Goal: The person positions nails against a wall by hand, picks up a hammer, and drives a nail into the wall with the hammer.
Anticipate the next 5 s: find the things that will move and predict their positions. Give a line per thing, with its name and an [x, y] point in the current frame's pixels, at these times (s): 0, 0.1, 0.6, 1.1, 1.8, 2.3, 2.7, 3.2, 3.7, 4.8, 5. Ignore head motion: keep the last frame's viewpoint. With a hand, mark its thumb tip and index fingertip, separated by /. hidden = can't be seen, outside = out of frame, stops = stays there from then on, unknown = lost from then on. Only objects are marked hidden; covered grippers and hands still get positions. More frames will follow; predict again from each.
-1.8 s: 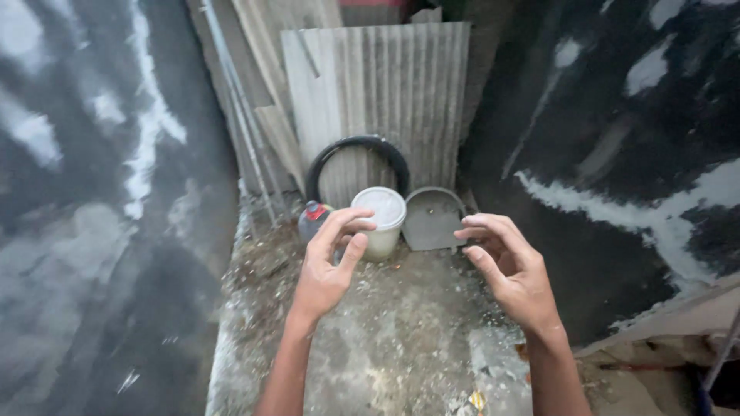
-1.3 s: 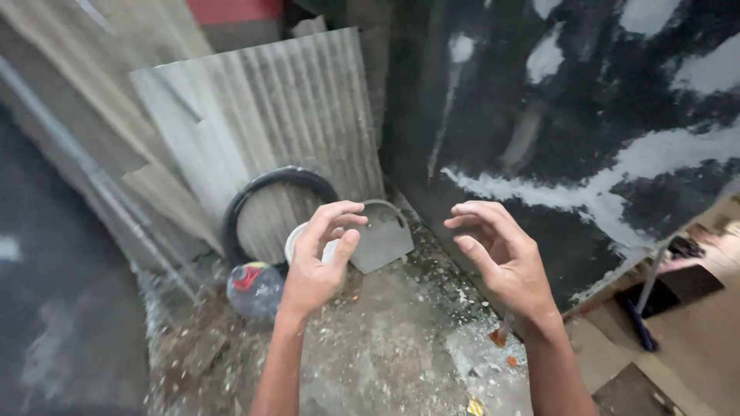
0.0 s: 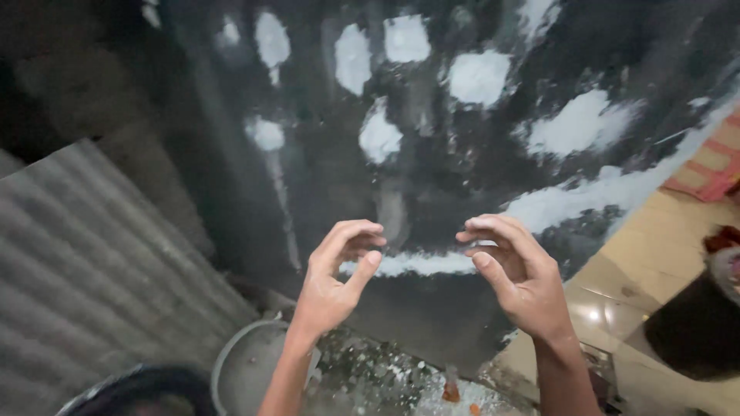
left hand: [377, 255]/[376, 230] [385, 227]/[385, 204] [492, 121]/[497, 97] [627, 9]/outside outside outside outside outside outside outside outside
right hand: [477, 256]/[475, 225] [481, 233]/[482, 202] [570, 148]/[581, 118] [708, 39]/[737, 5] outside outside outside outside outside outside outside

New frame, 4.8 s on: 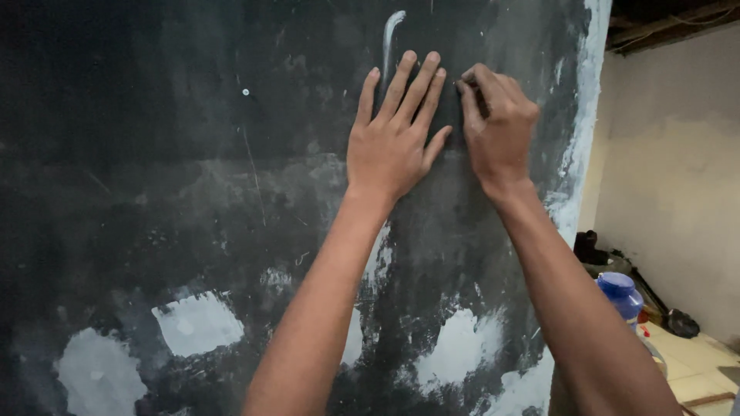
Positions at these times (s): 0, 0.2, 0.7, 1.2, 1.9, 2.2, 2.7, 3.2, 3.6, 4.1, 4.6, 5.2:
right hand: [464, 82]/[469, 72] [465, 82]/[471, 73] [461, 85]/[466, 77] [462, 84]/[467, 79] [470, 90]/[467, 86] [470, 90]/[463, 87] [472, 97]/[462, 92] [476, 86]/[473, 90] [473, 85]/[469, 87] [474, 84]/[468, 86] [470, 81]/[468, 86] [471, 77]/[462, 74]

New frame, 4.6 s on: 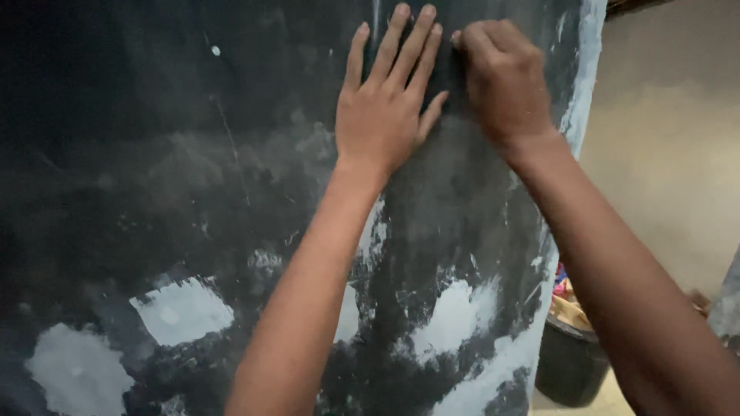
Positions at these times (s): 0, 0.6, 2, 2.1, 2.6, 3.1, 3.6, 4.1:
small metal nail: hidden hidden [528, 27] [525, 27] [442, 33] [323, 43] [135, 58] [34, 85]
left hand: [441, 94]/[435, 25] [435, 89]/[425, 28] [421, 116]/[417, 44] [415, 111]/[411, 41] [383, 90]/[383, 8] [211, 129]/[183, 79] [33, 102]/outside [18, 92]/[30, 63]
right hand: [469, 43]/[467, 49] [470, 39]/[461, 35] [507, 36]/[512, 37] [506, 37]/[510, 46] [461, 42]/[471, 43] [321, 102]/[330, 77] [173, 87]/[190, 36] [52, 99]/[69, 49]

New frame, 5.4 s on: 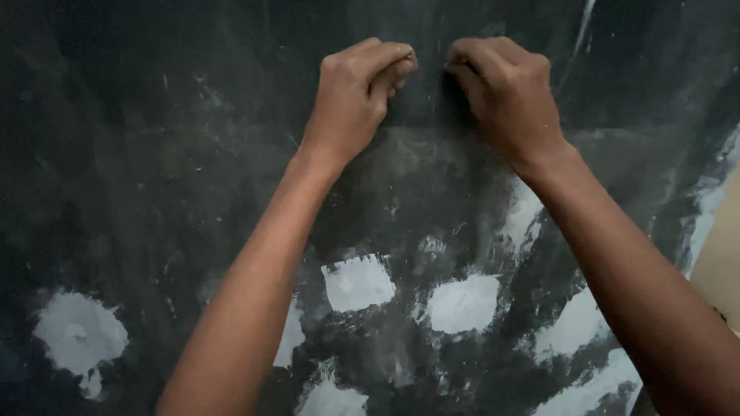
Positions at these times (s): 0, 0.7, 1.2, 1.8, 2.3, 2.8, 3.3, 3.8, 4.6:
small metal nail: [413, 60] [415, 61] [413, 65] [411, 64] [413, 66] [409, 69] [408, 69] [405, 76] [410, 77]
left hand: [408, 60]/[413, 55] [408, 62]/[416, 52] [404, 65]/[416, 55] [405, 67]/[413, 53] [405, 71]/[412, 61] [401, 72]/[412, 60] [402, 72]/[409, 63] [400, 78]/[408, 67] [402, 79]/[412, 69]

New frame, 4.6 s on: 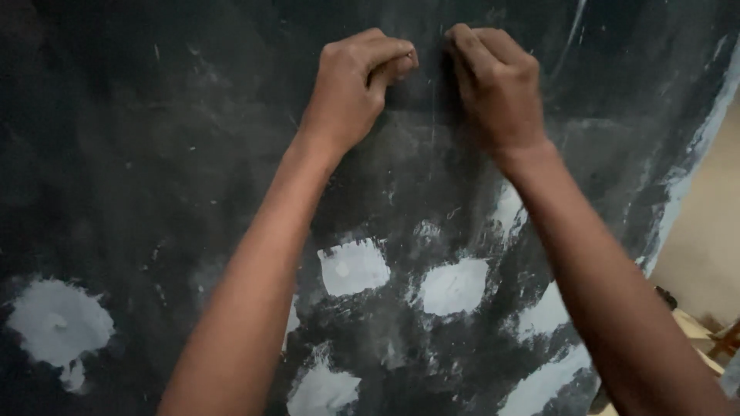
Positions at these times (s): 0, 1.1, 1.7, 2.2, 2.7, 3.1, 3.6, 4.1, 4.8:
small metal nail: [412, 55] [417, 56] [418, 50] [411, 51] [417, 61] [544, 85] outside hidden hidden
small metal nail: hidden hidden hidden hidden [594, 51] outside hidden hidden hidden
left hand: [404, 57]/[414, 47] [412, 59]/[421, 48] [413, 55]/[419, 48] [408, 54]/[416, 48] [415, 66]/[422, 60] [551, 91]/[555, 82] outside unknown
right hand: [458, 47]/[455, 32] [471, 45]/[464, 30] [475, 44]/[473, 31] [523, 14]/outside [617, 35]/outside outside unknown

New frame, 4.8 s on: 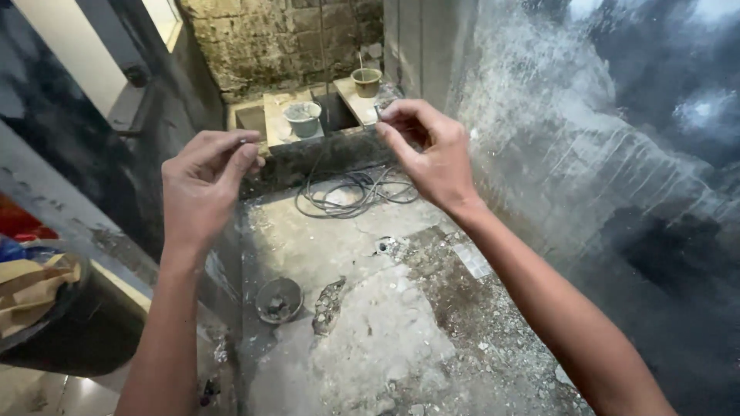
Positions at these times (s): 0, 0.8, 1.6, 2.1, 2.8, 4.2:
small metal nail: [243, 142] [289, 79] [269, 42] [260, 31] [269, 21] [278, 87]
small metal nail: [378, 113] [360, 60] [313, 30] [286, 24] [272, 16] [281, 89]
left hand: [251, 147]/[254, 134] [296, 76]/[298, 70] [271, 36]/[271, 35] [258, 24]/[259, 22] [266, 16]/[266, 13] [274, 80]/[275, 81]
right hand: [383, 129]/[385, 115] [363, 65]/[366, 58] [314, 34]/[316, 31] [288, 27]/[289, 25] [273, 15]/[274, 15] [282, 89]/[283, 89]

